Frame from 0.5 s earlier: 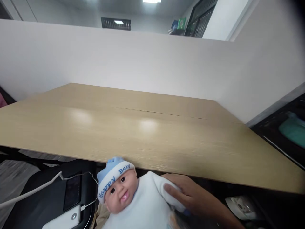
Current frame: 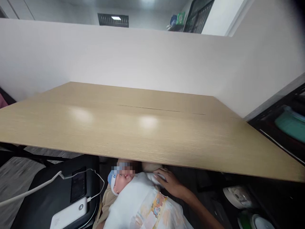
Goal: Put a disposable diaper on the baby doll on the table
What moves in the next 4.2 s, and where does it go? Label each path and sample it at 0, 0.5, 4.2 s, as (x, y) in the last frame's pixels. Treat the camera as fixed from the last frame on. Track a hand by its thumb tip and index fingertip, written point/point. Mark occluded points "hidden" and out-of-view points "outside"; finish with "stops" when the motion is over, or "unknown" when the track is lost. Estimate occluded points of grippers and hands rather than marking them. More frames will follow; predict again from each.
baby doll in white outfit: (145, 209) (147, 209) (140, 214)
white disposable diaper: (162, 214) (164, 218) (163, 185)
left hand: (123, 203)/(128, 188) (152, 225)/(158, 204) (171, 227)/(177, 221)
right hand: (154, 174)/(153, 177) (161, 189)/(162, 196) (173, 172)/(174, 171)

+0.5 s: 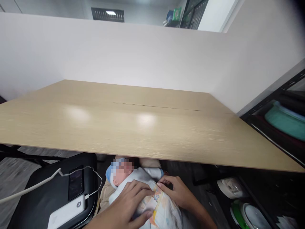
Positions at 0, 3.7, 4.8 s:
baby doll in white outfit: (143, 202) (136, 207) (130, 212)
white disposable diaper: (161, 210) (160, 179) (160, 179)
left hand: (148, 216)/(153, 196) (166, 217)/(171, 211) unknown
right hand: (157, 182)/(158, 189) (169, 167)/(170, 165) (145, 177)/(135, 171)

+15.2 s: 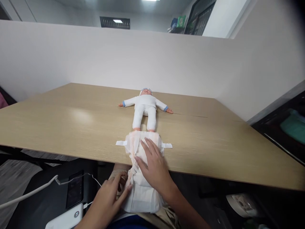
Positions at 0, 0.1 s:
left hand: (131, 186)/(130, 180) (126, 181)/(126, 174)

